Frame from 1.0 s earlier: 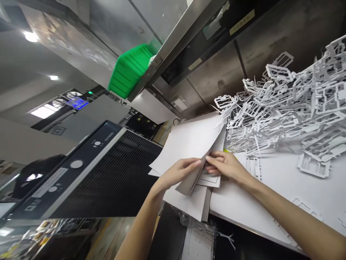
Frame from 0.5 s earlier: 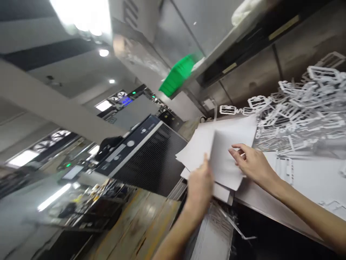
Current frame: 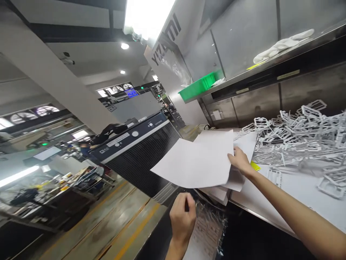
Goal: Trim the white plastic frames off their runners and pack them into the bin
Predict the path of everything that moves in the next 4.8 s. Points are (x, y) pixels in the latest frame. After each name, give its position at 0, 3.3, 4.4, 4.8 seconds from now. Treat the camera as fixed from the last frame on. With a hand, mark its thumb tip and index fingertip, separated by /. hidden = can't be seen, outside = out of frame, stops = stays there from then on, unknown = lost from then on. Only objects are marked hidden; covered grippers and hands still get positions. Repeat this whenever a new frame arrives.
large white paper sheet: (196, 160) outside outside outside
left hand: (191, 195)/(195, 201) outside (206, 230)/(199, 220) (206, 222)/(198, 212)
right hand: (229, 149)/(228, 145) (195, 221)/(193, 213) (198, 206)/(196, 198) (199, 198)/(201, 199)

